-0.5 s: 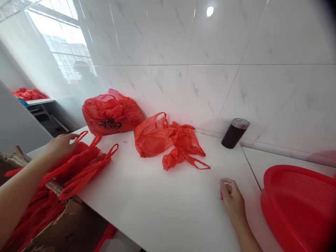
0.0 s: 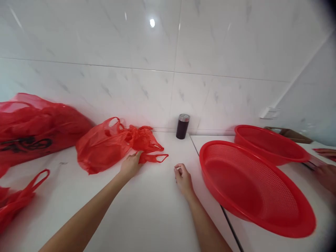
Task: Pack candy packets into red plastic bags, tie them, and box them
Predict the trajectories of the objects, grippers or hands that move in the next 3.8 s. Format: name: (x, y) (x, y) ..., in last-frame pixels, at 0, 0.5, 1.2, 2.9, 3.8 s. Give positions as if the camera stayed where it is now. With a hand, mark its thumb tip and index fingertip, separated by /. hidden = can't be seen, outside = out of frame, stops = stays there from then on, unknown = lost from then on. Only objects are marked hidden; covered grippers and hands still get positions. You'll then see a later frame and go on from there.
small red plastic bag: (142, 157) (160, 164) (165, 170) (145, 179) (151, 187)
left hand: (147, 162)/(148, 152) (159, 172)/(157, 154) (156, 170)/(158, 169) (127, 177)/(129, 169) (127, 188)/(134, 188)
right hand: (178, 168)/(178, 170) (178, 167)/(174, 164) (189, 166)/(187, 154) (188, 185)/(186, 179) (161, 187)/(159, 187)

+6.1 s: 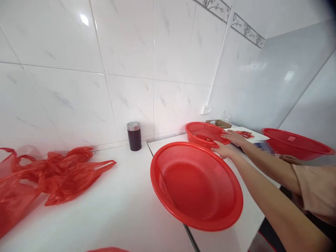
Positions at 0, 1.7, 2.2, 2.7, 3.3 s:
small red plastic bag: hidden outside outside outside (99, 247)
handful of candy packets: (209, 140) (209, 140) (168, 183) (170, 168) (155, 169)
red plastic colander: (207, 134) (202, 140) stops
right hand: (212, 145)/(214, 140) (187, 212)/(190, 187) (158, 201)/(152, 167) (160, 169)/(160, 164) (113, 168)/(118, 166)

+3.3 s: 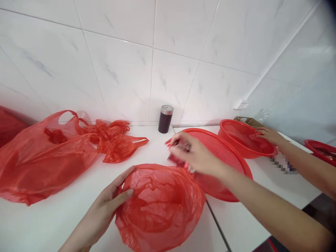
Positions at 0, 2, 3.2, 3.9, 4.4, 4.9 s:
small red plastic bag: (159, 206) (122, 199) (118, 215) (117, 215) (115, 204) (126, 191)
left hand: (133, 186)/(134, 167) (2, 191)/outside (125, 183)/(137, 187) (100, 185)/(113, 184) (96, 188)/(103, 192) (106, 185)/(110, 183)
right hand: (171, 151)/(171, 149) (192, 135)/(191, 134) (137, 156)/(128, 150) (147, 165)/(148, 179) (131, 171)/(130, 178) (142, 162)/(142, 169)

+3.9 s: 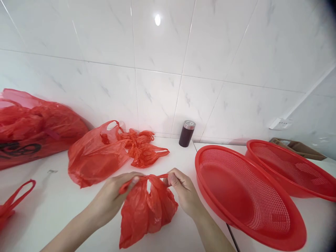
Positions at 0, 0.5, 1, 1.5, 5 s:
small red plastic bag: (147, 210) (139, 203) (146, 195) (136, 203) (42, 216)
small red plastic bag: (147, 155) (147, 155) (147, 155) (147, 155) (154, 186)
left hand: (134, 182)/(142, 184) (128, 185)/(132, 190) (131, 186)/(134, 186) (107, 199)/(109, 209) (146, 198)/(153, 190)
right hand: (172, 173)/(171, 187) (154, 177)/(152, 184) (163, 171)/(162, 178) (169, 172)/(169, 180) (247, 237)/(261, 215)

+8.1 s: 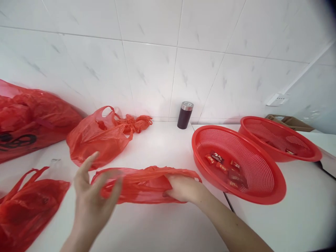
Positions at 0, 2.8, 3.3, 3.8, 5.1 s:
small red plastic bag: hidden hidden hidden (191, 207) (153, 185)
handful of candy packets: (234, 176) hidden hidden (173, 199) hidden
few small candy packets: (215, 160) (215, 160) (225, 154) (220, 145) hidden

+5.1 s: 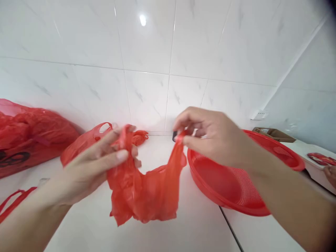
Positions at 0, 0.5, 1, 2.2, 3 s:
small red plastic bag: (147, 193) (139, 188) (154, 183) (150, 183) (146, 192)
left hand: (129, 150)/(137, 132) (152, 145)/(148, 160) (151, 162)/(152, 167) (133, 176)/(135, 174) (122, 181)/(123, 189)
right hand: (183, 136)/(175, 133) (157, 153)/(156, 149) (160, 155)/(152, 154) (164, 172)/(166, 175) (167, 185)/(171, 185)

